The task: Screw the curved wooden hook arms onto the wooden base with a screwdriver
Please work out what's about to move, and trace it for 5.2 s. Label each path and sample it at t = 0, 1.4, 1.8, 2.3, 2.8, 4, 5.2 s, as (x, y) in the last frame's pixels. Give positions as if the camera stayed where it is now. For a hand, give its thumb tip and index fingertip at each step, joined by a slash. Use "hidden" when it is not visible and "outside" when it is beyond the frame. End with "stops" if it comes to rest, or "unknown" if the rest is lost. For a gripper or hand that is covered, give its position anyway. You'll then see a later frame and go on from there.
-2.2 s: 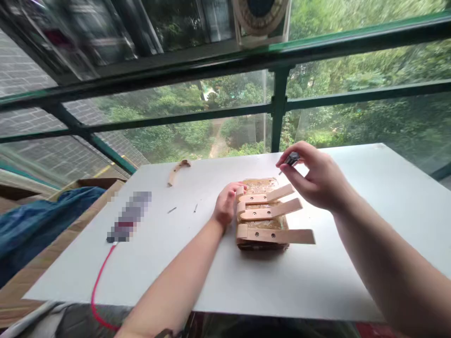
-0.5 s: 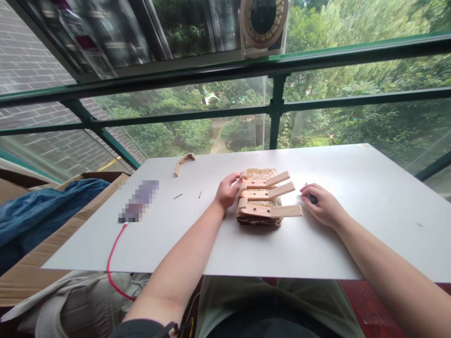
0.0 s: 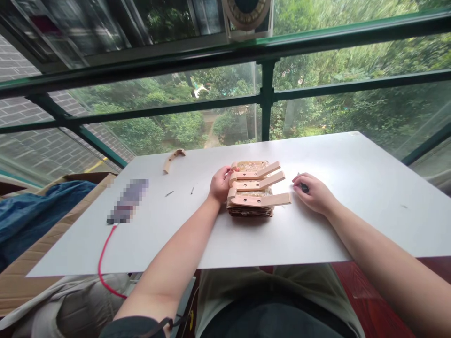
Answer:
black and green screwdriver: (304, 186) (297, 190) stops
curved wooden hook arm: (172, 158) (172, 158) (172, 158) (176, 153) (180, 148) (252, 166) (254, 167)
right hand: (297, 188)/(295, 189) (291, 192)/(290, 192) (291, 192)/(288, 191) (289, 190)/(286, 191) (290, 189)/(285, 191) (293, 190)/(292, 193) (292, 189)/(292, 192)

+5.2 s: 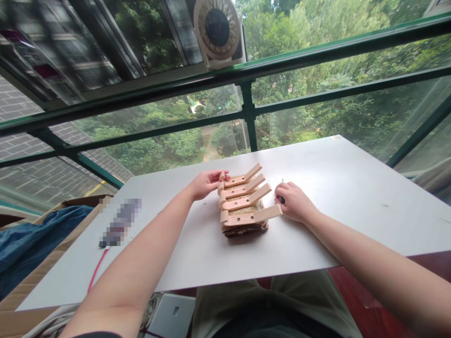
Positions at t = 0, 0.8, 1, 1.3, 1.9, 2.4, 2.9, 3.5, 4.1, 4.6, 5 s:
small metal screw: (182, 208) (182, 208) (182, 208) (182, 208) (180, 210) (184, 207) (186, 203) (196, 188) (230, 173) (233, 178) (232, 179)
left hand: (226, 183)/(228, 173) (226, 183)/(228, 174) (225, 185)/(226, 172) (205, 193)/(208, 185) (181, 211)/(185, 210) (187, 208)/(188, 209) (189, 205)/(191, 204) (197, 190)/(197, 188) (231, 171)/(229, 170) (233, 182)/(233, 178) (232, 184)/(232, 180)

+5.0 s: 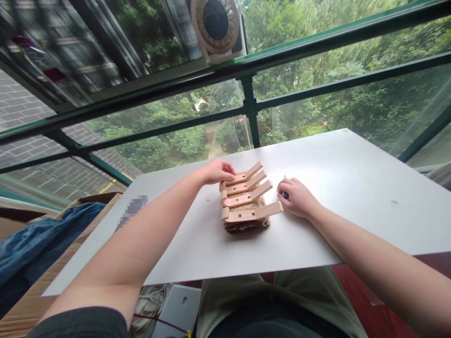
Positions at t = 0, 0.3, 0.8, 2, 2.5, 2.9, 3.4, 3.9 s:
black and green screwdriver: (285, 194) (285, 194) (286, 194) (305, 169) (241, 153) (234, 152) (234, 155) (233, 156)
right hand: (281, 195)/(280, 197) (281, 195)/(280, 197) (281, 194)/(280, 196) (297, 171)/(295, 167) (240, 160)/(238, 154) (234, 160)/(232, 153) (235, 161)/(230, 152) (233, 162)/(230, 156)

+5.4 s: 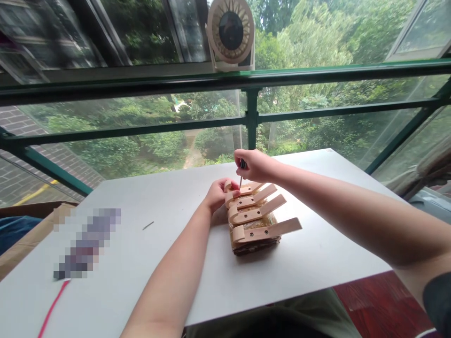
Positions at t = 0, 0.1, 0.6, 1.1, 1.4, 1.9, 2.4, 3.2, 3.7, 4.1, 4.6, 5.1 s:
black and green screwdriver: (243, 167) (242, 167) (239, 167) (240, 166) (237, 167) (232, 170) (235, 170) (232, 172) (232, 173) (232, 173) (233, 170) (237, 169)
right hand: (239, 172)/(239, 168) (238, 172)/(239, 168) (237, 172)/(237, 168) (236, 171)/(237, 167) (232, 172)/(234, 169) (229, 174)/(230, 171) (232, 174)/(233, 171) (229, 174)/(228, 172) (229, 174)/(228, 173) (229, 174)/(228, 173) (229, 173)/(229, 169) (235, 170)/(243, 174)

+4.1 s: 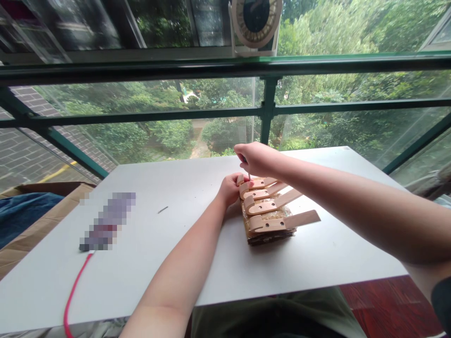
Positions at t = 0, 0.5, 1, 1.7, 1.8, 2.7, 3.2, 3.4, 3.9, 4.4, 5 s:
left hand: (254, 184)/(250, 184) (255, 183)/(250, 182) (255, 182)/(250, 182) (254, 182)/(251, 182) (254, 182)/(251, 182) (254, 183)/(250, 182) (254, 183)/(250, 182) (252, 182)/(249, 182) (240, 173)/(250, 178) stops
right hand: (244, 164)/(243, 163) (243, 163)/(244, 159) (251, 161)/(258, 165) (255, 160)/(244, 157) (255, 161)/(248, 159) (246, 159)/(244, 160) (251, 165)/(244, 159) (249, 164)/(249, 161) (244, 164)/(251, 161) (245, 165)/(254, 162) (243, 165)/(244, 162)

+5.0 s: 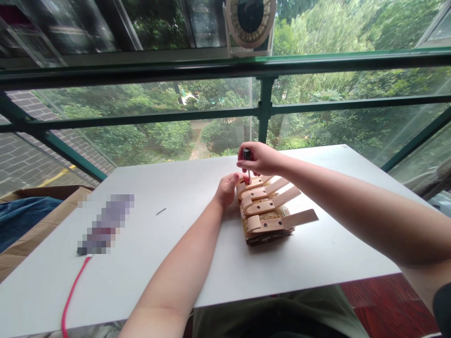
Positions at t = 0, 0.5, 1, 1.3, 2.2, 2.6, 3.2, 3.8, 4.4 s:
right hand: (241, 165)/(241, 163) (244, 165)/(244, 160) (244, 163)/(253, 157) (243, 162)/(246, 161) (248, 175)/(248, 172) (246, 178)/(247, 172) (244, 179)/(241, 175) (242, 179)/(247, 173) (243, 177)/(245, 174)

